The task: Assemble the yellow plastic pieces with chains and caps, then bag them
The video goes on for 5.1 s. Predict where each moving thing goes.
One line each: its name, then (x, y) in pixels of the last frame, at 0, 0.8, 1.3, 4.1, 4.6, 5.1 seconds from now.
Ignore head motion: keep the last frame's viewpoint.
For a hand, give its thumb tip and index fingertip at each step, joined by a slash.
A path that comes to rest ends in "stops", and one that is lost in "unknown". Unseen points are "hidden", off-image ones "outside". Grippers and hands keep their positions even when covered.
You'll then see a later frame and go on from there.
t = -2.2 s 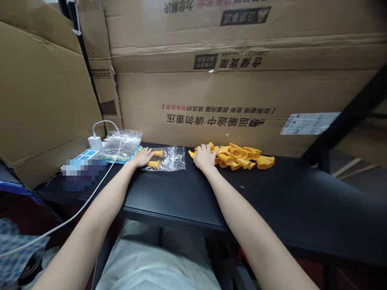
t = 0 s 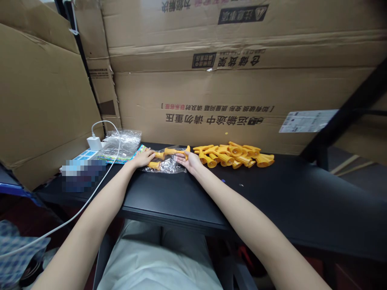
yellow plastic horn-shaped piece: (175, 151) (177, 152) (170, 154) (167, 158) (167, 158) (160, 155)
right hand: (184, 152)/(180, 150) (185, 152)/(180, 151) (177, 157)/(181, 159) (172, 163)/(166, 158) (181, 158)/(181, 160) (179, 158)/(176, 160)

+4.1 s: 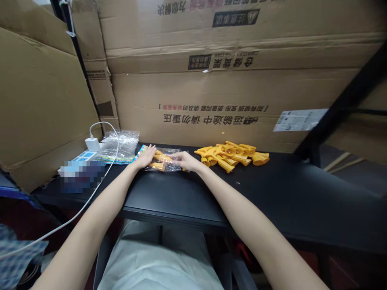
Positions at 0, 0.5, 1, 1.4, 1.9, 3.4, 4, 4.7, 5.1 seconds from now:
yellow plastic horn-shaped piece: (166, 158) (166, 158) (158, 155) (158, 155) (158, 155) hidden hidden hidden hidden
yellow plastic horn-shaped piece: hidden hidden hidden (199, 154) (192, 156) (169, 161) (167, 160) (168, 160) (163, 162)
right hand: (170, 163)/(164, 158) (179, 158)/(180, 160) (177, 158)/(174, 160) (199, 151)/(200, 152) (196, 159)/(188, 154) (175, 159)/(173, 159) (175, 157)/(177, 155) (176, 156)/(176, 156) (171, 162)/(172, 159)

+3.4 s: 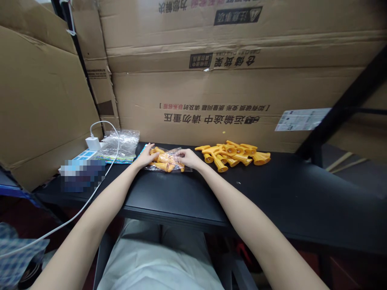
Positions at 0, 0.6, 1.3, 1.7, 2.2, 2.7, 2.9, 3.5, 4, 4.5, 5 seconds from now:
clear plastic bag with colorful header: (166, 160) (163, 158) (166, 159) (164, 161) (164, 161) (164, 159) (163, 157) (161, 159) (158, 160) (171, 174) (169, 172)
left hand: (158, 152)/(156, 144) (152, 143)/(153, 141) (161, 154)/(161, 155) (158, 147)/(159, 146) (149, 142)/(152, 143) (152, 149)/(150, 144) (149, 148)/(148, 143) unknown
right hand: (176, 159)/(174, 159) (175, 156)/(177, 155) (177, 156)/(177, 156) (172, 162)/(173, 159) (170, 162)/(175, 162) (183, 154)/(182, 153) (199, 149)/(198, 148) (188, 141)/(191, 156) (178, 161)/(180, 165) (183, 153)/(183, 155) (181, 155)/(182, 155)

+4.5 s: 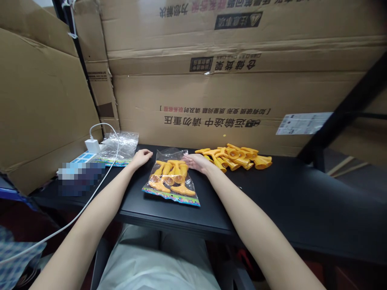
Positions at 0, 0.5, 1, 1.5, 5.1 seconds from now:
left hand: (152, 153)/(152, 155) (156, 154)/(152, 156) (154, 157)/(153, 154) (149, 159)/(152, 161) (144, 157)/(142, 152)

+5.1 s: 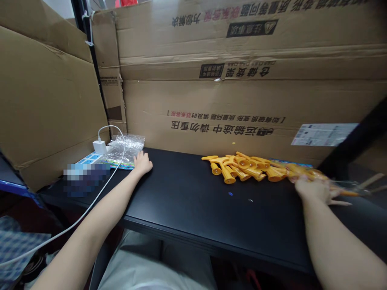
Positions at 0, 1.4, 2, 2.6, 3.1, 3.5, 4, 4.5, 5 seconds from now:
clear plastic bag with colorful header: hidden (170, 153) (170, 158) (166, 159) (163, 161) (167, 162) (173, 163) (179, 165) (179, 166)
yellow plastic horn-shaped piece: hidden (212, 159) (208, 160) (206, 154) (192, 170) (183, 167) (172, 165) stops
left hand: (149, 161)/(148, 155) (162, 168)/(175, 168) (155, 165)/(160, 169) (158, 165)/(154, 165) (153, 160)/(150, 161) (158, 159)/(155, 161) (149, 156)/(152, 155) (152, 157)/(155, 154) (150, 154)/(154, 153)

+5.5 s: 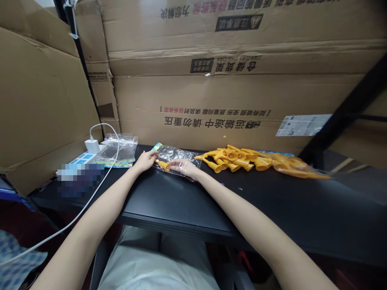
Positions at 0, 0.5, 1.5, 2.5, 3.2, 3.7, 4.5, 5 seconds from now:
clear plastic bag with colorful header: (175, 160) (175, 162) (171, 160) (168, 159) (166, 158) (168, 159) (176, 163) (178, 163)
yellow plastic horn-shaped piece: hidden hidden hidden (203, 159) (199, 152) (190, 158) (172, 160) (172, 159)
left hand: (154, 155)/(159, 153) (156, 158)/(161, 154) (152, 159)/(157, 155) (147, 157)/(150, 153) (148, 157)/(151, 153) (148, 158)/(152, 154) (157, 162)/(161, 156) (159, 162)/(162, 156)
right hand: (169, 168)/(166, 165) (170, 171)/(166, 167) (183, 161)/(181, 162) (205, 166)/(206, 164) (203, 155)/(206, 155) (194, 161)/(195, 158) (178, 166)/(177, 160) (177, 165)/(176, 159)

